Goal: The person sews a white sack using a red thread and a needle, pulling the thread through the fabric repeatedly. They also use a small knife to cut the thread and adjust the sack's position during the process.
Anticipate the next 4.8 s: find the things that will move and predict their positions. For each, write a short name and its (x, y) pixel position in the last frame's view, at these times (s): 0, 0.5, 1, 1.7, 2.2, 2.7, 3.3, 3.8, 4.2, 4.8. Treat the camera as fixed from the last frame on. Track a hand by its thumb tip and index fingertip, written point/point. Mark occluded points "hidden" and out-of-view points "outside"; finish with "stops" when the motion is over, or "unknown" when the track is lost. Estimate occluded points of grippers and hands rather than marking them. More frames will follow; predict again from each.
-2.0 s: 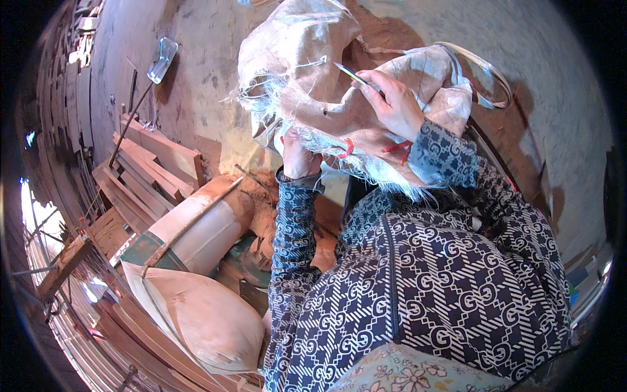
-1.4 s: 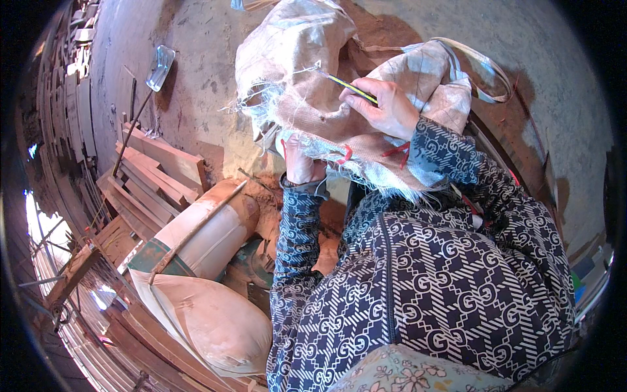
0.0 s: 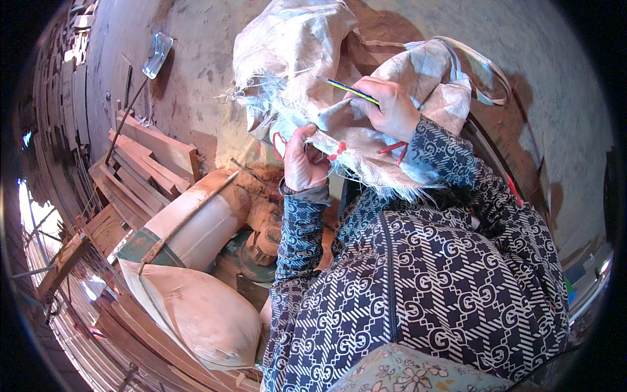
white woven sack: (323, 100) (324, 101) (310, 87) (323, 105) (323, 106) (330, 98) (358, 98) (308, 96) (332, 108) (326, 114)
blue and yellow pencil: (352, 91) (354, 91) (362, 80) (390, 54) (371, 21) (379, 6) outside (313, 145) (364, 93) (347, 136)
red plastic string: (278, 144) (279, 145) (273, 146) (276, 153) (282, 148) (287, 138) (262, 143) (253, 132) (262, 136) (259, 134)
left hand: (307, 127)/(312, 122) (308, 133)/(312, 121) (311, 125)/(327, 113) (385, 149)/(380, 125) (403, 120)/(406, 101) (362, 61)/(383, 64) (321, 41)/(330, 48) (290, 135)/(307, 137) (293, 140)/(302, 127) (286, 148)/(303, 131)
right hand: (355, 101)/(352, 98) (357, 100)/(354, 97) (342, 110)/(348, 85) (383, 55)/(373, 64) (370, 46)/(370, 46) (381, 28)/(379, 40) (380, 5)/(382, 25) (310, 162)/(318, 161) (356, 106)/(351, 94) (363, 136)/(360, 130)

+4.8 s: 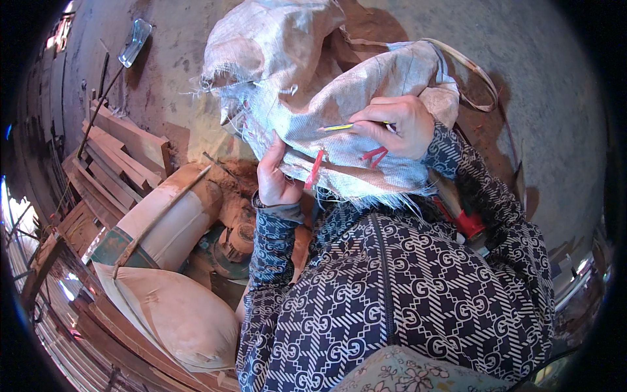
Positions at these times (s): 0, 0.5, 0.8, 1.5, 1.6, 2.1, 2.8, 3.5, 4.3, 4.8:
white woven sack: (318, 103) (319, 102) (319, 105) (317, 102) (318, 101) (317, 103) (323, 95) (341, 96) (334, 97) (330, 101)
blue and yellow pencil: (343, 126) (339, 117) (340, 119) (328, 120) (325, 121) (323, 131) (347, 49) (404, 71) (404, 63) (335, 86)
red plastic string: (245, 121) (243, 118) (243, 119) (249, 137) (249, 134) (253, 137) (246, 117) (265, 65) (256, 92) (253, 95)
left hand: (273, 137)/(292, 119) (272, 134)/(291, 116) (274, 136)/(292, 117) (304, 146)/(293, 124) (308, 147)/(297, 126) (282, 141)/(291, 140) (281, 112)/(285, 93) (300, 57)/(314, 55) (303, 118)/(304, 94) (298, 107)/(301, 92)
right hand: (361, 127)/(357, 121) (357, 122)/(357, 115) (357, 126)/(363, 122) (342, 127)/(351, 124) (339, 128)/(349, 125) (335, 136)/(348, 128) (359, 51)/(365, 54) (415, 84)/(418, 86) (414, 72)/(416, 72) (351, 92)/(352, 85)

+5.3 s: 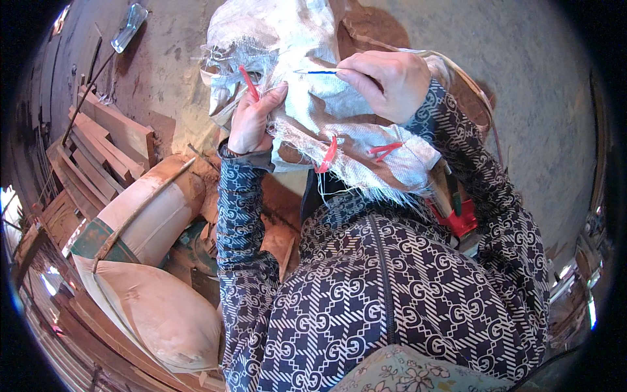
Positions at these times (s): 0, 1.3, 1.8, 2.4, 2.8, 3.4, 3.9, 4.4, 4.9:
white woven sack: (318, 98) (285, 123) (325, 90) (321, 92) (317, 89) (313, 95) (307, 94) (306, 94) (299, 94)
blue and yellow pencil: (325, 72) (335, 55) (364, 48) (341, 86) (348, 67) (333, 95) (334, 105) stops
red plastic string: (249, 83) (186, 140) (242, 102) (242, 102) (241, 102) (241, 106) (240, 107) (242, 111) (238, 113)
left hand: (281, 86)/(289, 74) (82, 225)/(77, 219) (326, 56)/(325, 56) (309, 92)/(320, 87) (312, 105)/(314, 85) (318, 110)/(319, 104) (313, 110)/(312, 101) (309, 111)/(313, 104) (306, 111)/(311, 105)
right hand: (344, 77)/(348, 73) (331, 74)/(339, 66) (375, 48)/(376, 46) (355, 86)/(367, 85) (363, 71)/(371, 71) (355, 96)/(357, 91) (337, 103)/(349, 116) (337, 120)/(336, 104) (322, 115)/(324, 98)

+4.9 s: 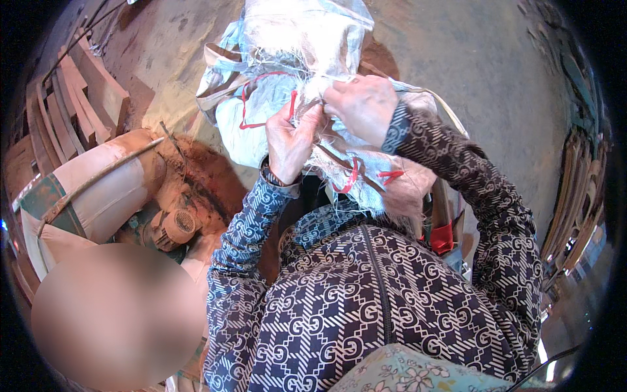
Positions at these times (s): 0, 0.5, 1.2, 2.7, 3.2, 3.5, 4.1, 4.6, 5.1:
white woven sack: (313, 90) (315, 95) (316, 97) (310, 96) (332, 84) (335, 79) (334, 100) (329, 110) (324, 97)
blue and yellow pencil: (339, 113) (337, 113) (337, 93) hidden (342, 89) (340, 92) (376, 95) (364, 109) (305, 130)
red plastic string: (245, 90) (247, 91) (247, 91) (246, 87) (257, 90) (261, 88) (259, 89) (256, 92) (242, 97)
left hand: (317, 109)/(323, 104) (317, 108)/(321, 105) (284, 100)/(289, 92) (265, 118)/(270, 114) (300, 75)/(325, 68) (331, 93)/(331, 82) (307, 107)/(299, 88) (292, 110)/(291, 94) (260, 110)/(281, 103)
right hand: (330, 117)/(336, 101) (331, 118)/(336, 115) (335, 104)/(339, 114) (347, 96)/(347, 96) (348, 96)/(345, 89) (343, 98)/(345, 89) (393, 110)/(389, 104) (376, 121)/(372, 116) (303, 180)/(330, 136)

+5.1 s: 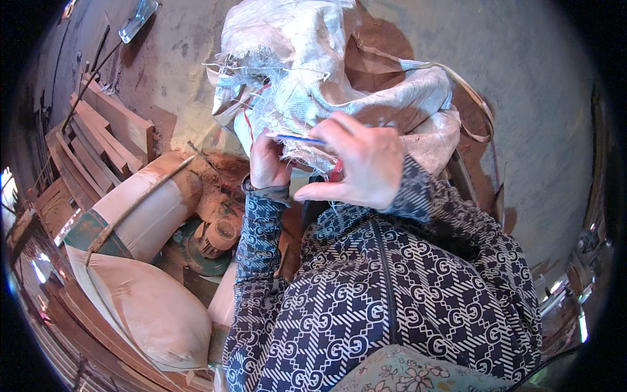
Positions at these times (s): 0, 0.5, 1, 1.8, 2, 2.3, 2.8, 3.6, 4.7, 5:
white woven sack: (323, 98) (303, 96) (346, 96) (372, 83) (371, 83) (371, 77) (373, 84) (368, 86) (370, 96) (367, 92)
blue and yellow pencil: (300, 138) (350, 93) (500, 34) hidden hidden hidden hidden hidden hidden hidden
red plastic string: (246, 116) (237, 114) (242, 108) (259, 97) (258, 98) (255, 96) (260, 96) (257, 100) stops
left hand: (265, 124)/(284, 113) (341, 117)/(346, 106) (402, 72)/(407, 62) (465, 105)/(471, 87) (479, 125)/(485, 74) (489, 115)/(494, 109) (458, 79)/(462, 85) (455, 57)/(459, 52) (459, 60)/(461, 55) (457, 63)/(455, 52)
right hand: (306, 185)/(325, 139) (351, 117)/(359, 102) (499, 61)/(482, 44) (500, 46)/(490, 35) (507, 48)/(493, 33) (514, 41)/(502, 27) (513, 69)/(495, 46) (508, 61)/(491, 40) (509, 56)/(491, 39) (502, 52)/(490, 37)

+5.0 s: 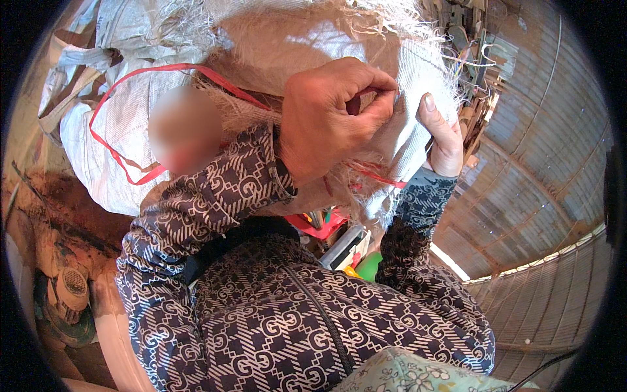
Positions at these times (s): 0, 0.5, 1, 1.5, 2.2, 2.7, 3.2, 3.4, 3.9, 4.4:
white woven sack: (250, 93) (253, 78) (284, 71) (249, 78) (248, 76) (255, 82) (247, 77) (249, 75) (245, 57) (236, 53)
blue and yellow pencil: hidden (410, 109) (287, 139) (221, 137) (202, 140) (319, 94) (283, 80) (284, 78) (276, 82) (246, 74)
red plastic string: (106, 96) (109, 88) (144, 75) (134, 89) (135, 92) (134, 92) (130, 86) (132, 84) (119, 89) (107, 91)
left hand: (387, 97)/(387, 86) (383, 89)/(383, 83) (281, 96)/(302, 93) (188, 80)/(236, 74) (171, 73)/(207, 47) (240, 85)/(246, 71) (245, 87)/(250, 68) (246, 88)/(253, 68) (251, 81)/(255, 67) (253, 76)/(261, 69)
right hand: (428, 98)/(414, 76) (370, 127)/(396, 118) (297, 158)/(313, 139) (241, 160)/(255, 139) (232, 149)/(240, 137) (286, 104)/(290, 99) (273, 93)/(284, 97) (272, 95)/(282, 92) (291, 94)/(296, 81) (286, 85)/(292, 69)

